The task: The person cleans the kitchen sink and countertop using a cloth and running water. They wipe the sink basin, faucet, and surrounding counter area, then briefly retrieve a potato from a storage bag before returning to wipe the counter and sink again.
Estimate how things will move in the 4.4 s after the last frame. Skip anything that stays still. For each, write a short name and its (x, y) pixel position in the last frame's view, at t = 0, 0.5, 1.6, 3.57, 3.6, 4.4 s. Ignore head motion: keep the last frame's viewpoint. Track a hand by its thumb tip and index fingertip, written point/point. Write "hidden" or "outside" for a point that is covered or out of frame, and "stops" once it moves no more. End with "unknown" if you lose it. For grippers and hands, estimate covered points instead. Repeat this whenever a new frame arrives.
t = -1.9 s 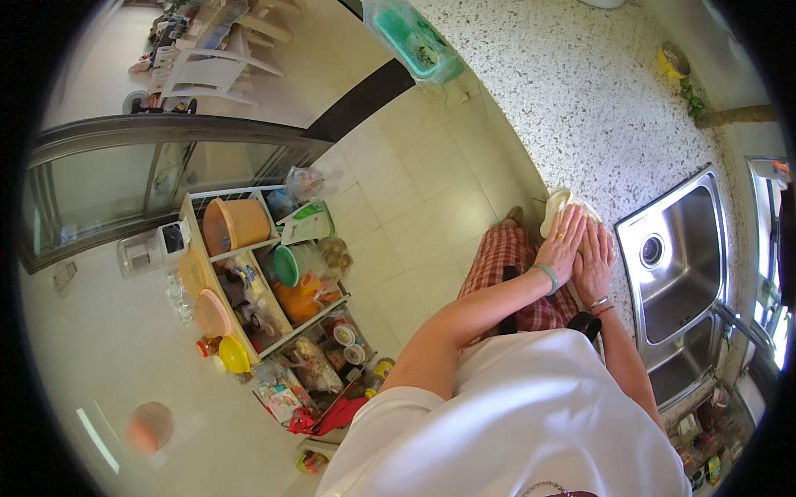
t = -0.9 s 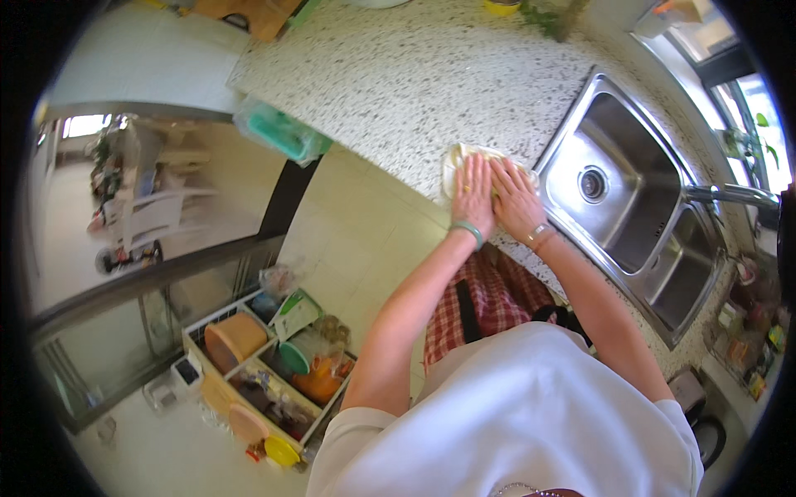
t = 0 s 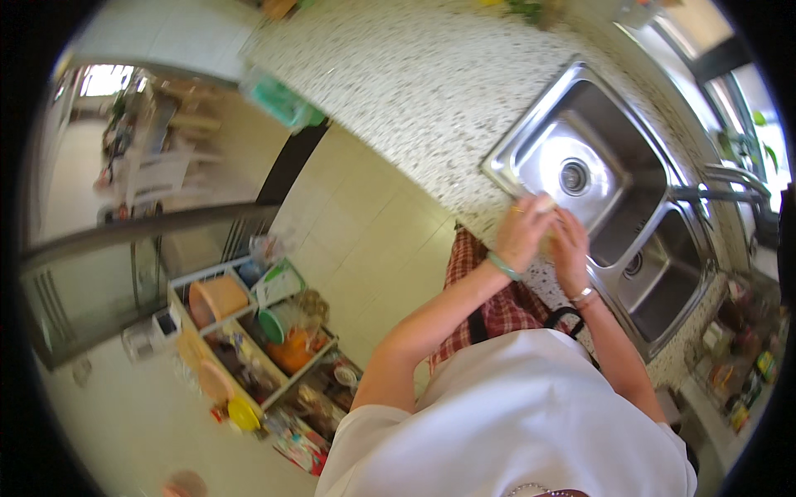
pale yellow cleaning cloth: (545, 211) (502, 157) (561, 225) (659, 206) stops
left hand: (545, 222)/(552, 204) (497, 162)/(491, 132) (532, 244)/(533, 210) (648, 207)/(633, 192) (643, 205)/(630, 191) (550, 176)/(546, 178)
right hand: (554, 240)/(552, 218) (492, 202)/(499, 169) (546, 251)/(548, 233) (646, 213)/(659, 218) (649, 214)/(664, 220) (556, 195)/(557, 195)

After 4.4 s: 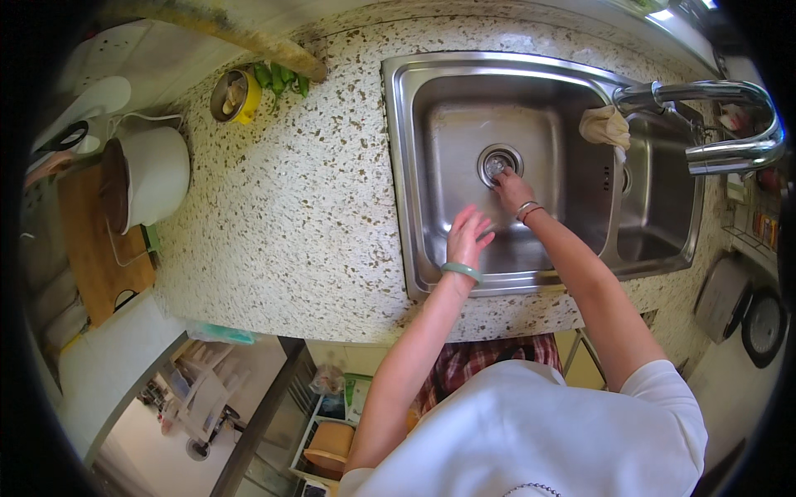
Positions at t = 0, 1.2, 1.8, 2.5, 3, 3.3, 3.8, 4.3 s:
round metal sink strainer: (499, 165) (500, 170) (344, 321) (231, 350) (220, 330) (229, 329) (219, 343) (219, 352)
left hand: (476, 212)/(473, 205) (462, 207)/(471, 200) (304, 296)/(336, 255) (223, 353)/(228, 338) (231, 324)/(215, 322) (239, 324)/(224, 319) (217, 346)/(215, 330) (217, 340)/(222, 320)
right hand: (497, 189)/(496, 185) (517, 184)/(514, 178) (398, 327)/(381, 330) (251, 343)/(240, 342) (244, 325)/(230, 315) (243, 327)/(230, 317) (235, 333)/(231, 327) (228, 347)/(222, 324)

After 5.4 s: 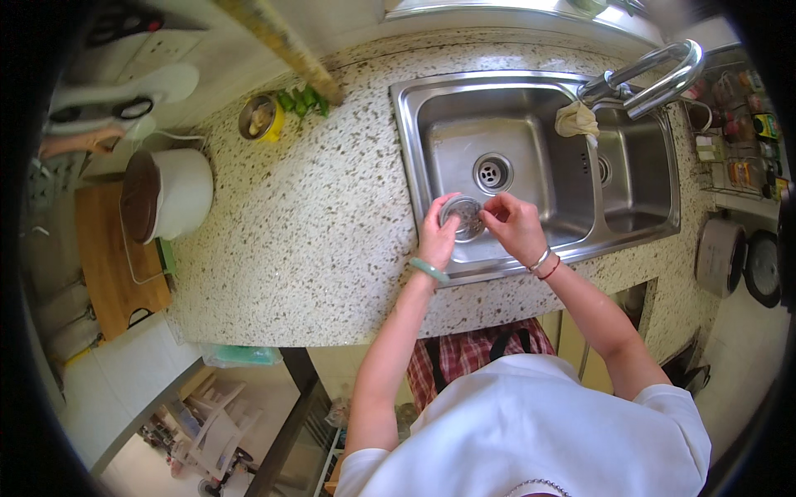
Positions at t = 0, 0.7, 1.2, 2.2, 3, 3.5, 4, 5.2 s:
pale yellow cleaning cloth: (576, 121) (576, 121) (576, 121) (579, 93) (409, 106) (410, 113) (462, 251) (393, 226)
round metal sink strainer: (463, 219) (490, 176) stops
left hand: (457, 216)/(458, 196) (486, 200)/(473, 193) (499, 199)/(482, 188) (534, 142)/(523, 145) (420, 138)/(434, 134) (402, 175)/(385, 162) (469, 275)/(464, 243) (406, 258)/(391, 220)
right hand: (482, 213)/(488, 208) (506, 175)/(507, 176) (519, 170)/(523, 167) (583, 99)/(580, 77) (419, 115)/(414, 104) (399, 132)/(407, 102) (448, 293)/(444, 267) (399, 263)/(392, 228)

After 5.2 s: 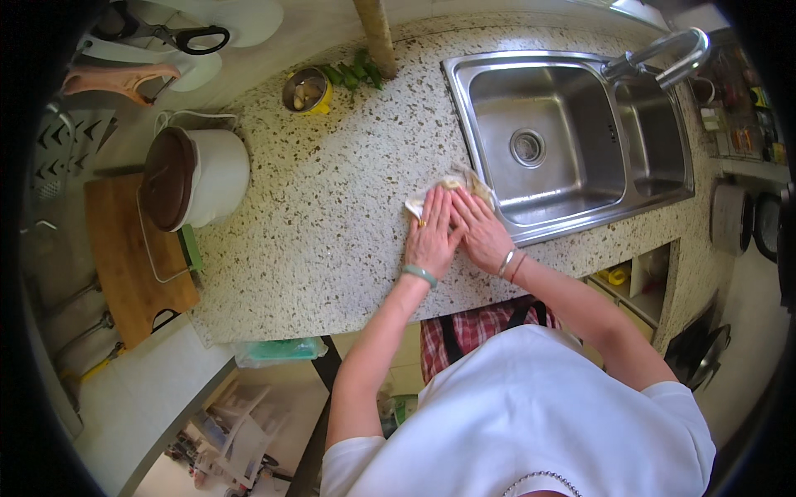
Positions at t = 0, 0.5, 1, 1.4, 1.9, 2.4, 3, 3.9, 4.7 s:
pale yellow cleaning cloth: (448, 196) (398, 129) (391, 260) (493, 277) (614, 183) (599, 175) (649, 181) (571, 139) (565, 145)
left hand: (467, 225)/(447, 190) (409, 145)/(387, 121) (414, 299)/(378, 278) (508, 314)/(496, 285) (610, 174)/(600, 155) (624, 183)/(618, 177) (667, 176)/(662, 195) (567, 142)/(561, 142) (561, 133)/(558, 132)
right hand: (457, 232)/(448, 198) (406, 156)/(388, 128) (410, 294)/(385, 282) (518, 289)/(502, 287) (628, 185)/(614, 160) (628, 194)/(607, 168) (643, 166)/(646, 153) (577, 136)/(581, 131) (563, 158)/(568, 152)

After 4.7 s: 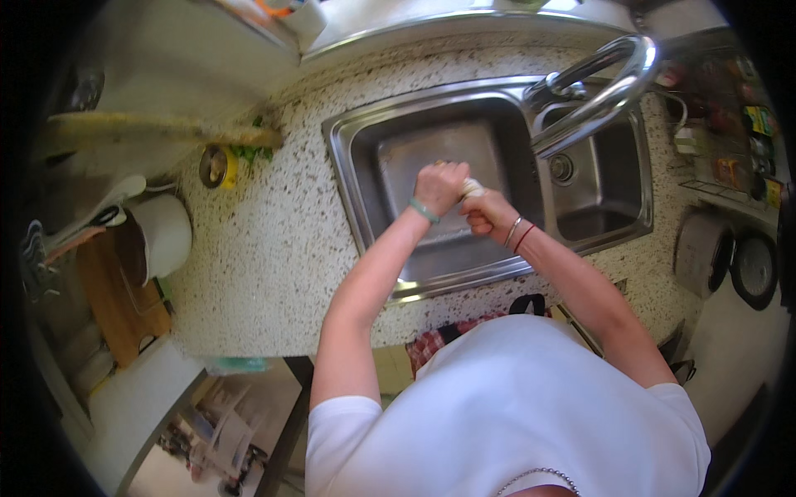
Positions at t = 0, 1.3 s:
pale yellow cleaning cloth: (470, 190) (463, 216)
left hand: (466, 177)/(462, 177) (437, 200)/(442, 190)
right hand: (460, 208)/(469, 201) (510, 220)/(497, 205)

